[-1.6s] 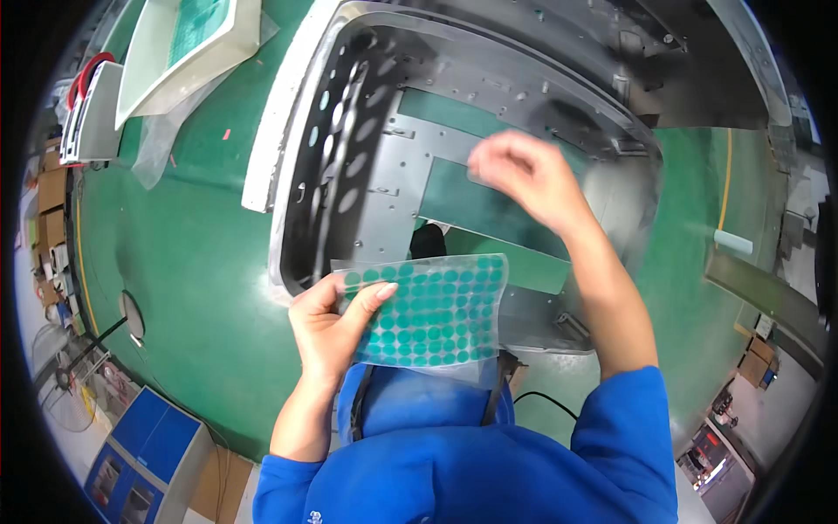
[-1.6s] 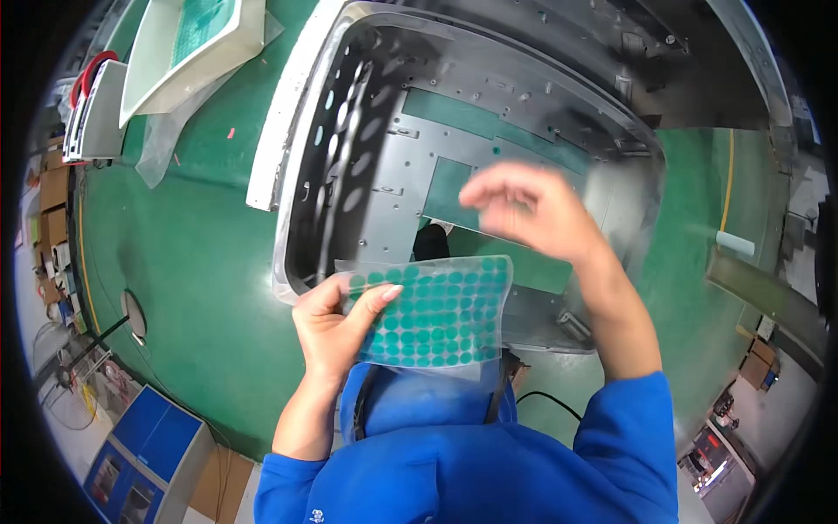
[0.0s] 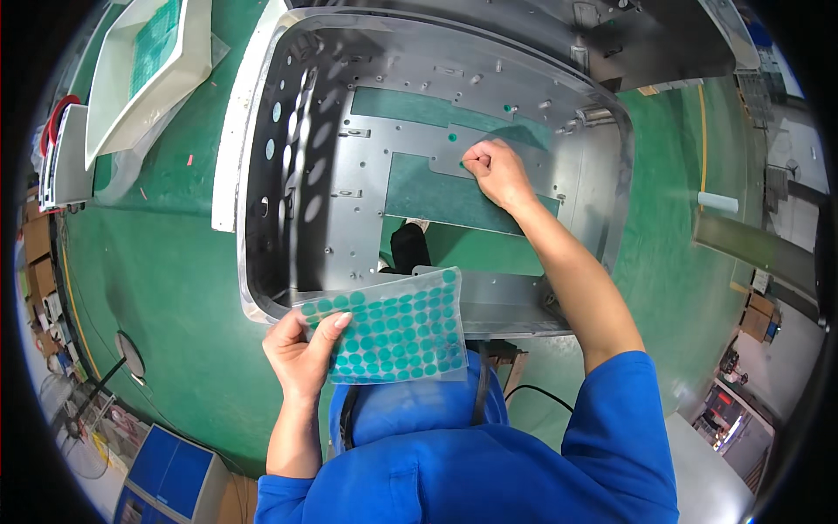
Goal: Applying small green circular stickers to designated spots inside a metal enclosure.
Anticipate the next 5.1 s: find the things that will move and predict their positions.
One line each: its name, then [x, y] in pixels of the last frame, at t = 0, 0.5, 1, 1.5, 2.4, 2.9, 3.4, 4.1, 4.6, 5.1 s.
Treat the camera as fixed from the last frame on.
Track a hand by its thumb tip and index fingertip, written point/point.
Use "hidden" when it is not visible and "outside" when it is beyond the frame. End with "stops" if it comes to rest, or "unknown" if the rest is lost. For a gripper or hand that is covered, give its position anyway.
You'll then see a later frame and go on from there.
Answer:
clear sheets of green dot stickers: [390, 330] [392, 330] [376, 335] [347, 370] [340, 391] [336, 386] [335, 385] [359, 412] [402, 402] [385, 393]
small green round sticker: hidden hidden hidden [398, 298] [372, 202] [372, 203] [371, 202] [358, 208] stops
left hand: [343, 313]/[334, 313] [344, 312]/[335, 312] [333, 317]/[323, 312] [304, 350]/[297, 345] [303, 385]/[297, 384] [298, 380]/[292, 378] [297, 378]/[291, 376] [341, 397]/[331, 397] [395, 381]/[386, 379] [341, 380]/[334, 382]
right hand: [469, 163]/[470, 162] [469, 164]/[471, 161] [454, 161]/[454, 153] [411, 304]/[400, 295] [380, 198]/[378, 196] [379, 198]/[377, 196] [376, 200]/[376, 198] [353, 383]/[340, 371] [426, 368]/[420, 372] [455, 263]/[453, 262]

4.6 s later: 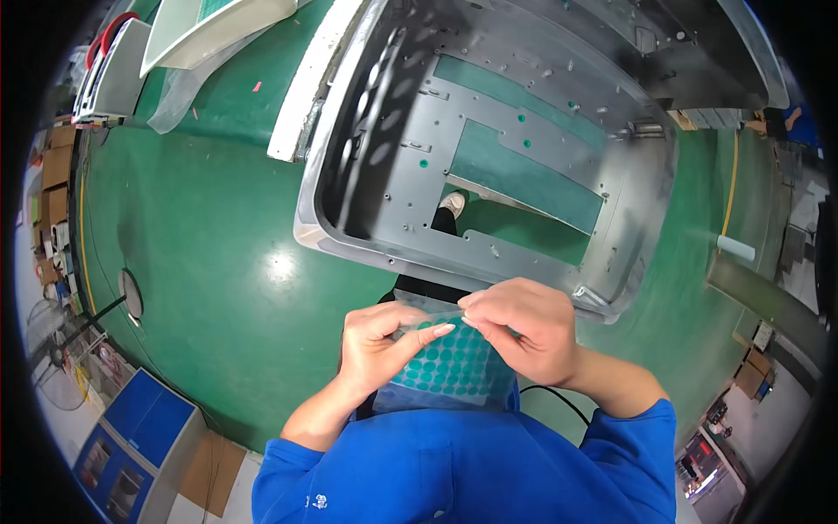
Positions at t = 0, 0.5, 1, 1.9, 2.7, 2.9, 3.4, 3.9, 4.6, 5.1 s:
clear sheets of green dot stickers: [448, 351] [420, 349] [400, 346] [413, 351] [420, 358] [429, 324] [599, 173] [579, 154] [515, 129] [512, 137]
small green round sticker: hidden hidden hidden hidden hidden hidden hidden [585, 130] [570, 249] [568, 247]
left hand: [442, 330]/[432, 327] [377, 327]/[369, 329] [353, 327]/[344, 326] [366, 332]/[357, 328] [369, 339]/[357, 335] [357, 296]/[337, 292] [586, 135]/[584, 124] [572, 120]/[573, 117] [519, 68]/[510, 70] [517, 75]/[509, 78]
right hand: [481, 315]/[478, 316] [501, 236]/[500, 234] [497, 246]/[496, 245] [495, 245]/[497, 243] [484, 251]/[492, 243] [499, 232]/[500, 227] [625, 167]/[621, 153] [605, 143]/[612, 141] [579, 244]/[579, 245] [576, 241]/[577, 243]

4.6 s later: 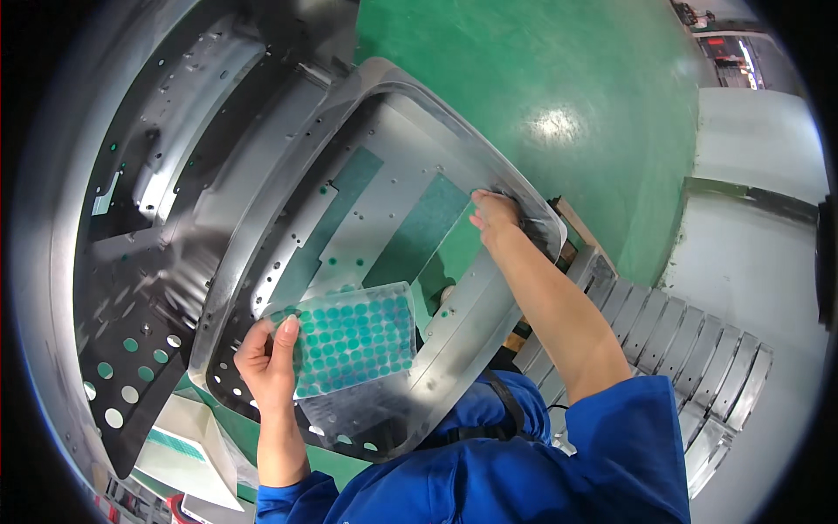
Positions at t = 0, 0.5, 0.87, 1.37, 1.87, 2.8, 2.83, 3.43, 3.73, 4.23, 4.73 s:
clear sheets of green dot stickers: [351, 341] [358, 342] [358, 341] [358, 342] [366, 348] [562, 419] [564, 415] [551, 388] [542, 381] stops
left hand: [291, 322]/[291, 320] [297, 323]/[299, 323] [298, 324]/[298, 323] [299, 323]/[298, 321] [303, 336]/[302, 338] [536, 431]/[536, 429] [535, 427]/[538, 425] [521, 392]/[525, 389] [510, 383]/[516, 378] [506, 382]/[513, 376] [511, 373]/[513, 369]
right hand: [472, 194]/[473, 192] [467, 194]/[470, 192] [467, 195]/[470, 194] [470, 197]/[471, 196] [464, 225]/[473, 194] [569, 396]/[564, 391] [570, 395]/[565, 390] [555, 350]/[553, 347] [547, 343]/[546, 338] [544, 344]/[545, 341] [545, 334]/[546, 334]

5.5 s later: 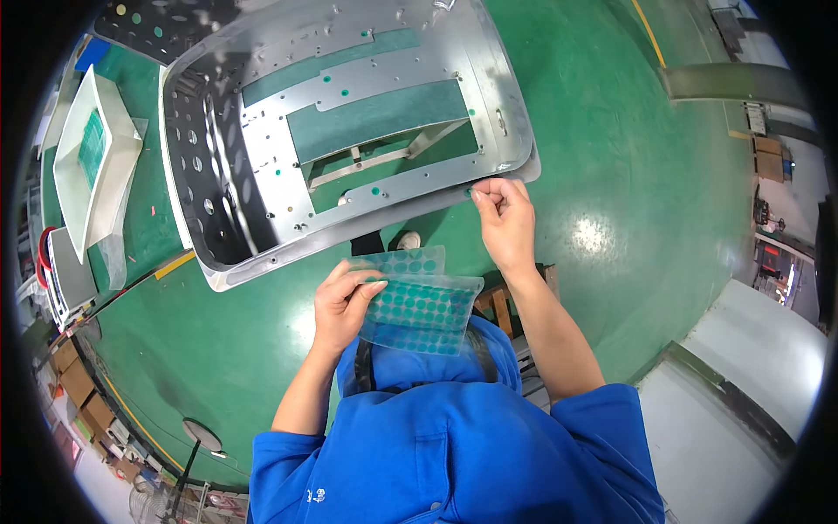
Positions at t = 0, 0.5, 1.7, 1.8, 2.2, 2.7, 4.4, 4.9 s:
clear sheets of green dot stickers: [416, 304] [415, 301] [308, 345] [299, 347] [277, 348] [274, 349] [295, 351] [292, 354]
small green round sticker: hidden hidden hidden hidden hidden [287, 322] [297, 244] [290, 247]
left hand: [380, 283]/[381, 277] [378, 283]/[379, 278] [288, 337]/[291, 329] [279, 337]/[280, 329] [261, 339]/[260, 332] [260, 344]/[259, 336] [270, 339]/[269, 336] [267, 346]/[266, 342]
right hand: [476, 194]/[478, 191] [475, 194]/[480, 188] [333, 314]/[329, 304] [322, 312]/[319, 306] [291, 322]/[288, 312] [291, 324]/[291, 319] [296, 249]/[300, 244] [303, 272]/[288, 251]

